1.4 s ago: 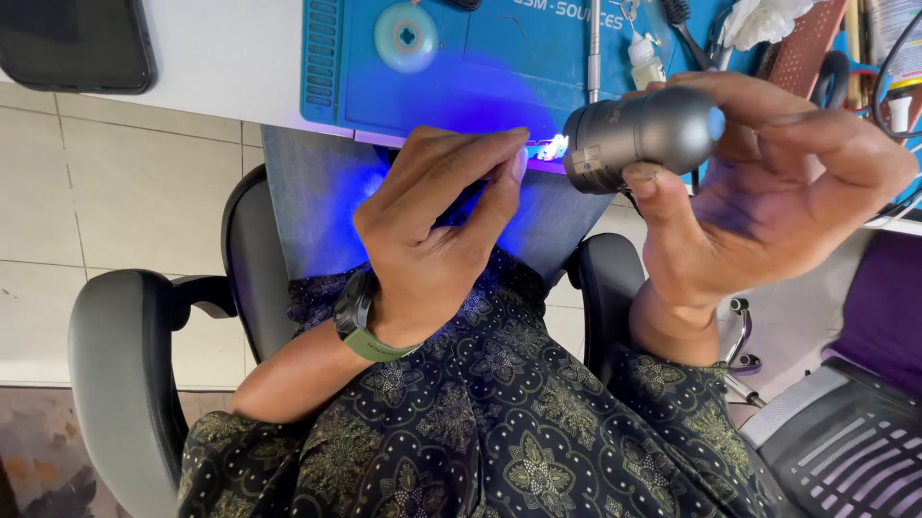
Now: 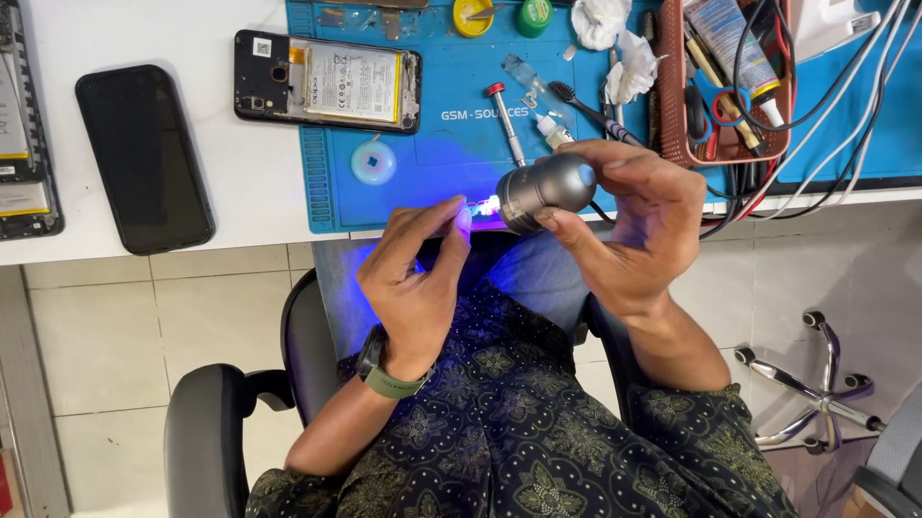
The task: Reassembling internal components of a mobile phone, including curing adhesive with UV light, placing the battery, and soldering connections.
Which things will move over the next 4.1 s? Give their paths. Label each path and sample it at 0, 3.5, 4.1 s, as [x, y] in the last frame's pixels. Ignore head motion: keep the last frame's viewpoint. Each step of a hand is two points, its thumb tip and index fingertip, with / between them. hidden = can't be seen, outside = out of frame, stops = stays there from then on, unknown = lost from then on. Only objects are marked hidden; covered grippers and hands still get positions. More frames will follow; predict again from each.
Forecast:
small green circuit board: [483, 207] [372, 203] [394, 199]
left hand: [465, 218]/[459, 203] [346, 221]/[336, 211] [363, 215]/[354, 204]

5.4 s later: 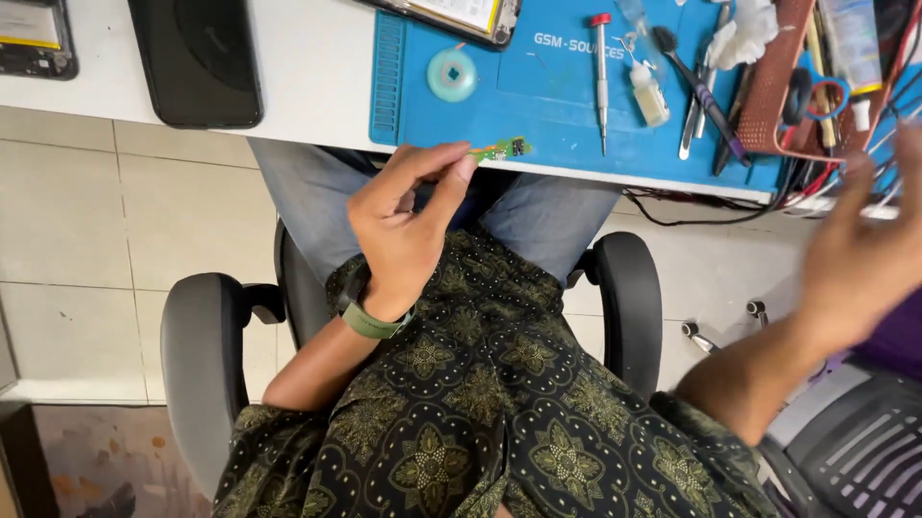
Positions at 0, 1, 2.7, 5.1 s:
small green circuit board: [500, 150] hidden [530, 106] [530, 106]
opened phone with exposed battery: [458, 14] [458, 14] [458, 14] outside
black and purple toothbrush: [700, 94] [700, 94] hidden [684, 78]
left hand: [468, 165]/[465, 148] [530, 339]/[554, 312] [480, 99]/[455, 55] outside

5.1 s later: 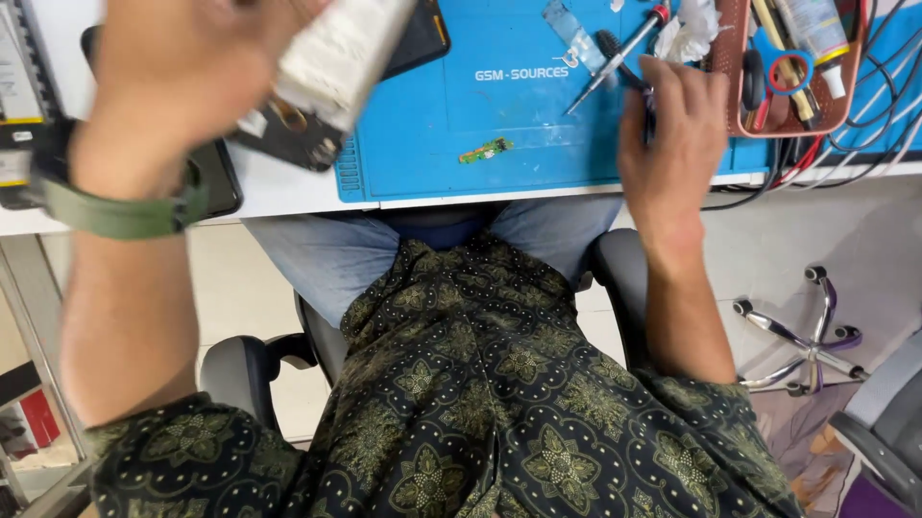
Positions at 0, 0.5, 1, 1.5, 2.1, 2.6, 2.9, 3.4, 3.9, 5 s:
small green circuit board: [486, 151] [486, 151] [486, 151] [486, 151] [486, 151] [486, 151] [486, 151] [486, 151] [465, 155] [447, 194]
opened phone with exposed battery: [324, 75] [459, 223] [482, 272] [478, 275] [434, 260] [457, 263] [450, 267] [383, 230] [401, 249] [454, 264]
black and purple toothbrush: [634, 81] [682, 113] [530, 206] [550, 210] [557, 123] [471, 216] [466, 216] [580, 77] [540, 100] [540, 100]
left hand: [340, 3]/outside [472, 204]/[445, 158] [501, 252]/[481, 209] [489, 253]/[466, 213] [437, 231]/[390, 182] [463, 250]/[421, 202] [460, 253]/[414, 205] [382, 200]/[315, 147] [399, 222]/[356, 169] [463, 245]/[434, 181]
right hand: [635, 90]/[639, 62] [742, 129]/[728, 131] [601, 211]/[609, 198] [632, 218]/[626, 202] [616, 121]/[600, 108] [541, 206]/[542, 194] [540, 210]/[537, 202] [644, 90]/[639, 80] [497, 156]/[498, 141] [503, 196]/[491, 179]

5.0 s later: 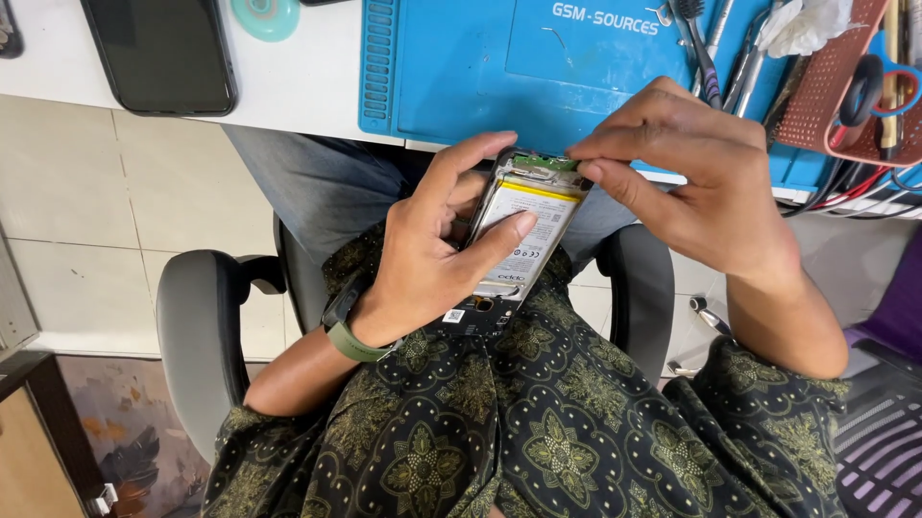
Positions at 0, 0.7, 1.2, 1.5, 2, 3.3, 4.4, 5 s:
small green circuit board: [547, 163] [543, 168] [544, 171] [545, 170] [542, 181] [275, 281] [363, 254] hidden
opened phone with exposed battery: [516, 242] [514, 243] [515, 246] [516, 245] [515, 250] [411, 284] [447, 260] [457, 268]
black and purple toothbrush: [703, 60] [703, 60] [703, 60] [703, 60] [703, 60] [625, 148] [510, 232] [543, 231]
left hand: [528, 221]/[509, 140] [529, 222]/[512, 139] [527, 221]/[523, 156] [529, 224]/[523, 153] [531, 232]/[510, 139] [427, 238]/[400, 171] [470, 242]/[436, 220] [483, 244]/[449, 221]
right hand: [588, 173]/[576, 150] [579, 176]/[571, 153] [581, 182]/[571, 163] [583, 180]/[571, 158] [579, 190]/[572, 164] [637, 136]/[629, 127] [507, 238]/[496, 208] [531, 238]/[533, 212]

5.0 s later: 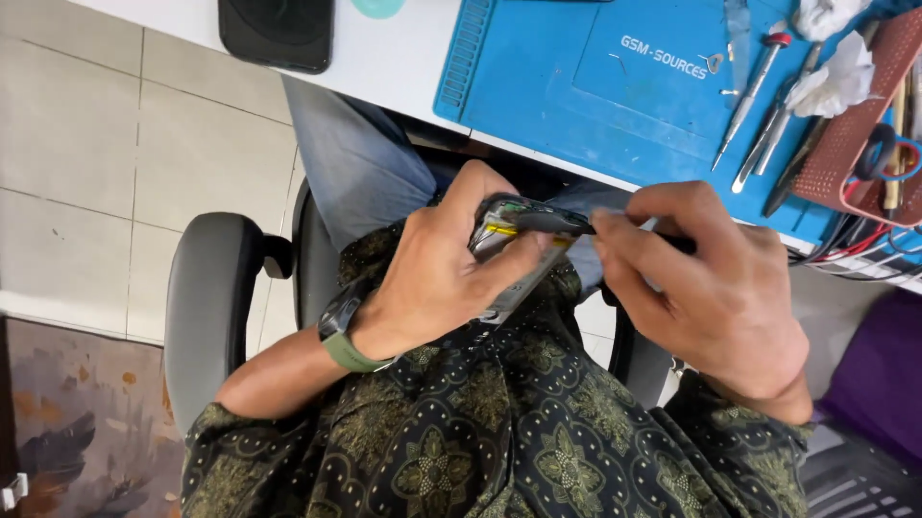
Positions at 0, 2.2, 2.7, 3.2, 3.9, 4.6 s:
small green circuit board: hidden [443, 67] [527, 129] [579, 167] [556, 195] [592, 177]
opened phone with exposed battery: [516, 259] [329, 78] [455, 109] [536, 129] [560, 138] [574, 123]
black and purple toothbrush: [612, 230] [743, 141] stops
left hand: [544, 239]/[516, 213] [420, 108]/[430, 28] unknown

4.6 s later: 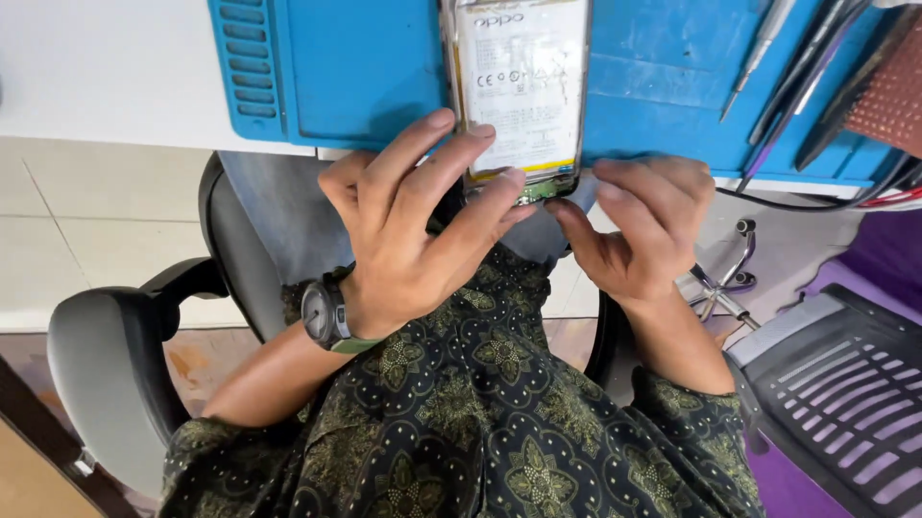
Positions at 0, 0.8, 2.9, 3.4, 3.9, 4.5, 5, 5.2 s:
black and purple toothbrush: [800, 94] [800, 94] hidden hidden [821, 288] [711, 234] [701, 201] [672, 200]
left hand: [539, 203]/[516, 181] [499, 202]/[511, 207] [565, 164]/[516, 179] [567, 159]/[509, 186] [542, 132]/[484, 166] [587, 148]/[499, 194] [577, 148]/[487, 199] [574, 150]/[487, 201]
right hand: [555, 208]/[604, 191] [567, 205]/[588, 241] unknown

